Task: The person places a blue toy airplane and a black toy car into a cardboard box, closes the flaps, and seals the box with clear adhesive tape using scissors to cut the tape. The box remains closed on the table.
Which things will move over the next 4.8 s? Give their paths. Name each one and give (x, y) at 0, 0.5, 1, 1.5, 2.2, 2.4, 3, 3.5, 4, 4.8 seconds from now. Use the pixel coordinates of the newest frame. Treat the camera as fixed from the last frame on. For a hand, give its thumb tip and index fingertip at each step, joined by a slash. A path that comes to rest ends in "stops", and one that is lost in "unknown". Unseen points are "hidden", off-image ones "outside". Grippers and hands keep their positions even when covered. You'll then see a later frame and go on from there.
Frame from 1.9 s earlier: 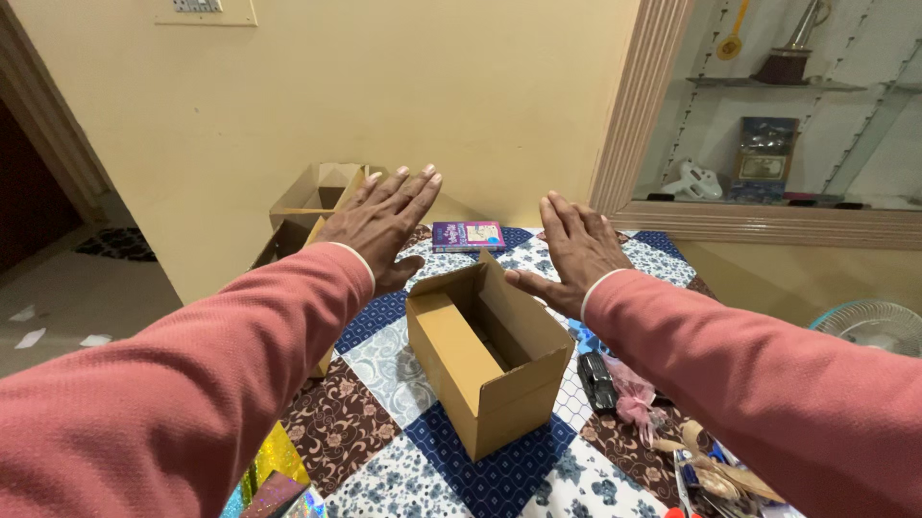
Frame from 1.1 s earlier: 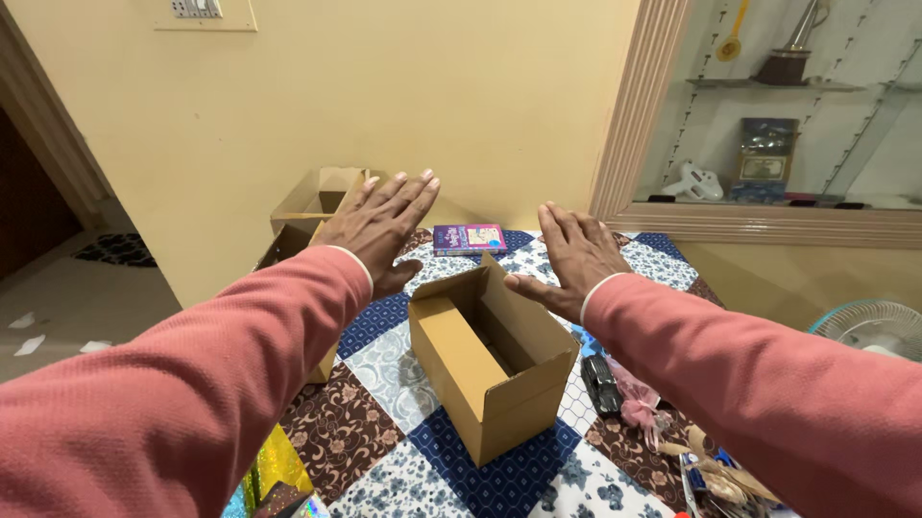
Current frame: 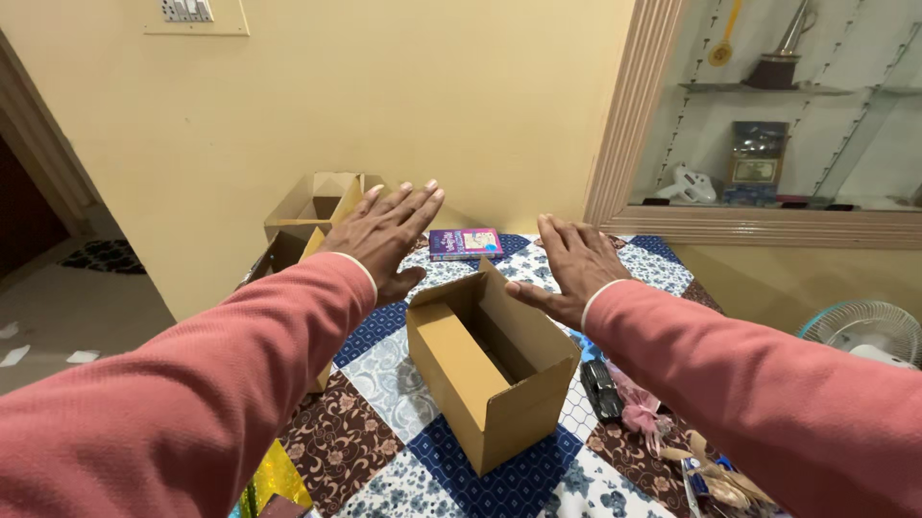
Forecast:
brown cardboard box: (491, 370) (491, 370) (491, 370) (491, 370) (485, 364) (488, 367) (480, 349) (480, 360) (478, 375) (505, 389)
left hand: (421, 275)/(437, 192) (417, 272)/(434, 193) (427, 298)/(453, 236) (447, 383)/(489, 328) (504, 415)/(510, 386) (469, 382)/(475, 375) (499, 413)/(486, 412) (386, 402)/(378, 352) (393, 426)/(369, 337) (410, 396)/(391, 399)
right hand: (511, 289)/(544, 214) (502, 292)/(536, 219) (504, 295)/(535, 232) (527, 364)/(543, 282) (553, 369)/(553, 370) (552, 362)/(564, 361) (555, 293)/(563, 284) (567, 302)/(566, 294) (554, 355)/(570, 286) (605, 328)/(609, 327)

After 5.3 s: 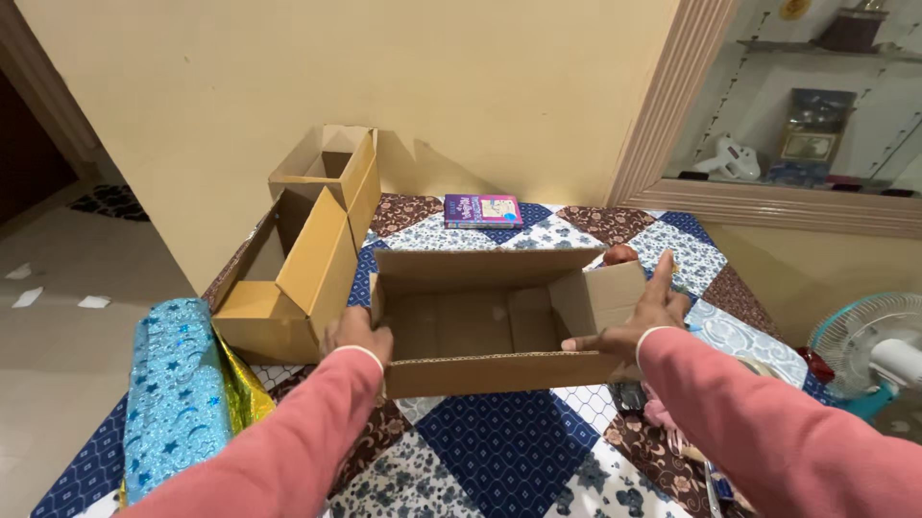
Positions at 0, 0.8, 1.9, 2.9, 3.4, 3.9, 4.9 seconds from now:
brown cardboard box: (497, 325) (505, 335) (493, 346) (480, 352) (474, 354) (485, 341) (502, 338)
left hand: (383, 330)/(365, 318) (393, 339)/(359, 283) (403, 380)/(376, 287) (387, 397)/(375, 362) (380, 393)/(369, 383) (389, 381)/(383, 370) (394, 365)/(389, 358)
right hand: (568, 344)/(683, 258) (581, 353)/(600, 364) (596, 365)/(607, 368) (576, 382)/(577, 374) (607, 398)/(595, 377) (712, 360)/(702, 342) (607, 343)/(604, 328)

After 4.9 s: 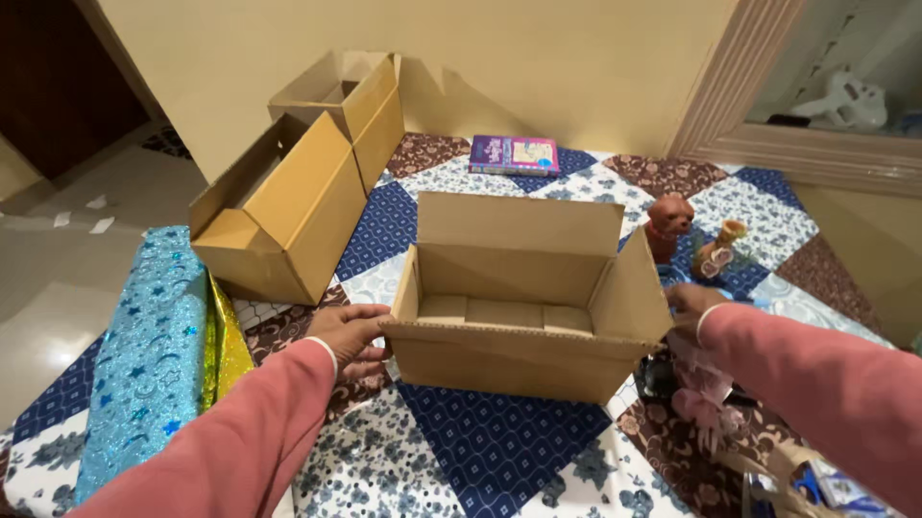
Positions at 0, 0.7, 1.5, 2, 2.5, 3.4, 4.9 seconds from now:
brown cardboard box: (519, 305) (521, 304) (502, 352) (502, 352) (502, 352) (502, 352) (524, 330)
blue toy airplane: hidden (686, 269) (612, 144) (450, 234) (468, 297) (482, 368) (489, 336)
left hand: (392, 321)/(390, 313) (389, 308)/(392, 307) (486, 158)/(483, 185) (463, 193)/(449, 217) (431, 263)/(440, 270) (453, 335)/(456, 321) (417, 341)/(420, 329)
right hand: (657, 324)/(655, 306) (703, 297)/(693, 288) (653, 207)/(619, 182) (494, 287)/(465, 270) (543, 391)/(514, 343) (527, 382)/(561, 380) (523, 358)/(524, 364)

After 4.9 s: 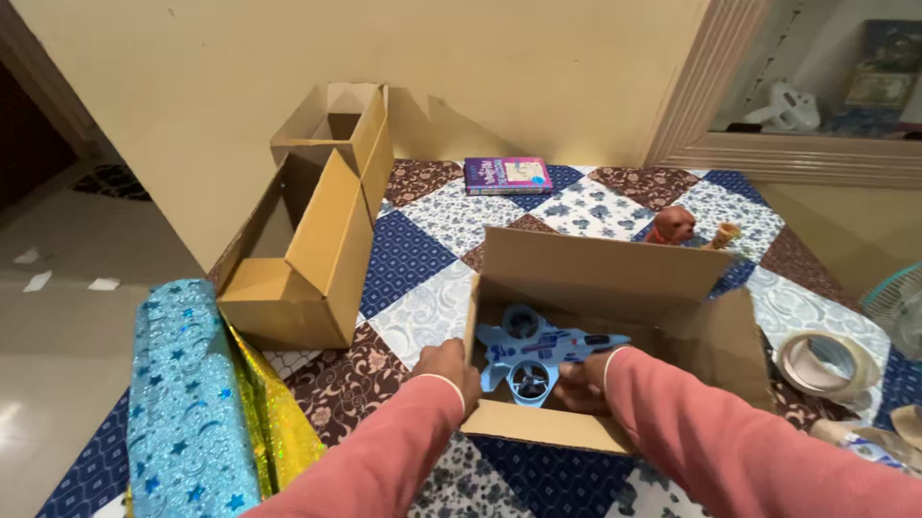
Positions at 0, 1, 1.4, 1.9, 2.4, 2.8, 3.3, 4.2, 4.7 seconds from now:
brown cardboard box: (605, 342) (608, 354) (606, 345) (614, 356) (615, 360) (614, 364) (618, 376) (612, 359) (598, 350)
blue toy airplane: (536, 351) (542, 356) (533, 342) (529, 351) (514, 351) (522, 349) (538, 359) (530, 354) (522, 348)
left hand: (463, 366)/(459, 353) (466, 364)/(462, 360) (471, 365)/(465, 362) (475, 366)/(468, 363) (474, 369)/(467, 368) (477, 371)/(467, 370) (472, 381)/(466, 380) stops
right hand: (558, 367)/(558, 372) (567, 340)/(576, 337) (566, 330)/(568, 322) (556, 350)/(547, 303) (547, 362)/(529, 348) (534, 391)/(502, 367) (590, 399)/(552, 365) (567, 364)/(535, 328) (561, 363)/(537, 323)

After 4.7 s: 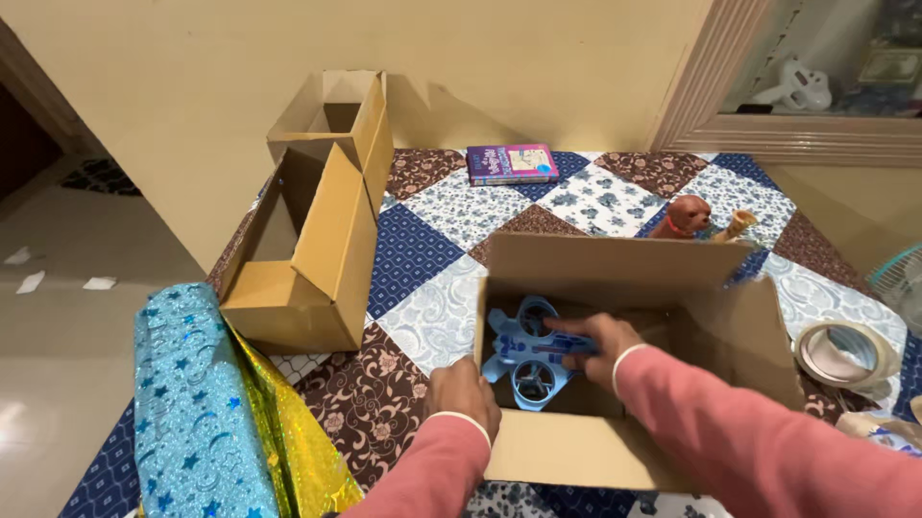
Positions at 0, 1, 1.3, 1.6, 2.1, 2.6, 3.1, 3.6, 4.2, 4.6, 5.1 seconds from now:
brown cardboard box: (627, 360) (609, 356) (589, 339) (575, 340) (575, 313) (547, 287) (546, 303) (549, 308) (590, 302) (565, 308) (551, 319)
blue toy airplane: (536, 351) (573, 335) stops
left hand: (481, 384)/(476, 385) (482, 375)/(473, 371) (487, 385)/(462, 382) (466, 388)/(445, 390) (466, 359)/(441, 365) (453, 352)/(429, 354) (456, 363)/(433, 372) (459, 372)/(435, 376) (486, 346)/(471, 349) (461, 351)/(447, 357) (443, 355)/(431, 359)
right hand: (575, 365)/(549, 324) (638, 343)/(616, 306) (697, 344)/(678, 311) (786, 391)/(752, 350) (885, 361)/(860, 325) (901, 380)/(877, 356) (775, 401)/(759, 375) (805, 349)/(779, 330) (771, 297)/(755, 288) (779, 310)/(755, 286) (729, 423)/(718, 377)

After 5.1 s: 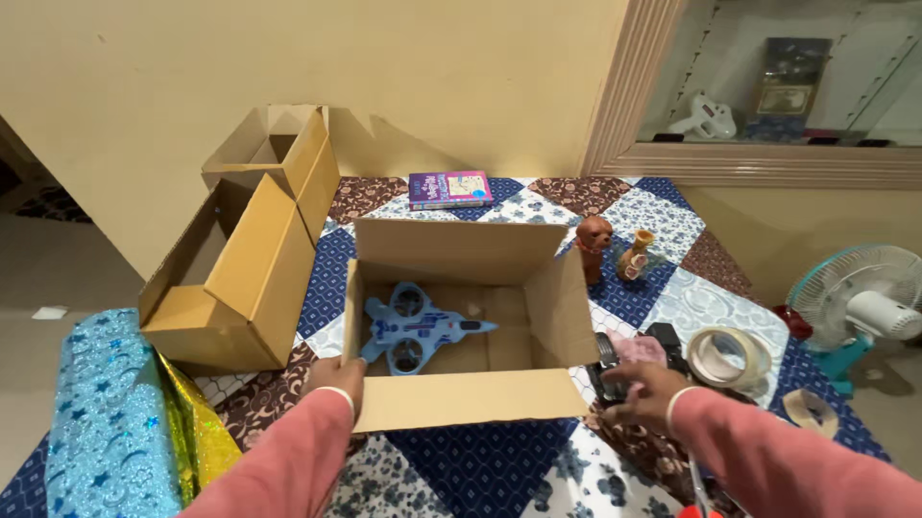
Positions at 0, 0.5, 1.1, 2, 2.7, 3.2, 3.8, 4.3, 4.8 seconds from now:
brown cardboard box: (464, 327) (469, 319) (467, 322) (477, 331) (474, 331) (471, 331) (460, 341) (440, 338) (434, 341)
black toy car: (605, 368) (604, 359) (613, 345) (511, 332) (506, 338) (506, 339) (504, 366) stops
left hand: (360, 360)/(353, 365) (356, 356)/(353, 360) (354, 358)/(352, 358) (351, 360)/(352, 359) (351, 363)/(352, 363) (348, 366)/(352, 368) (361, 383)/(353, 382) (349, 390)/(286, 384) (332, 392)/(279, 355)
right hand: (613, 417)/(610, 377) (593, 398)/(602, 341) (608, 361)/(612, 353) (507, 343)/(504, 333) (504, 370)/(521, 320) (503, 377)/(513, 349) (579, 356)/(574, 310) (578, 373)/(567, 342) (569, 381)/(566, 352)

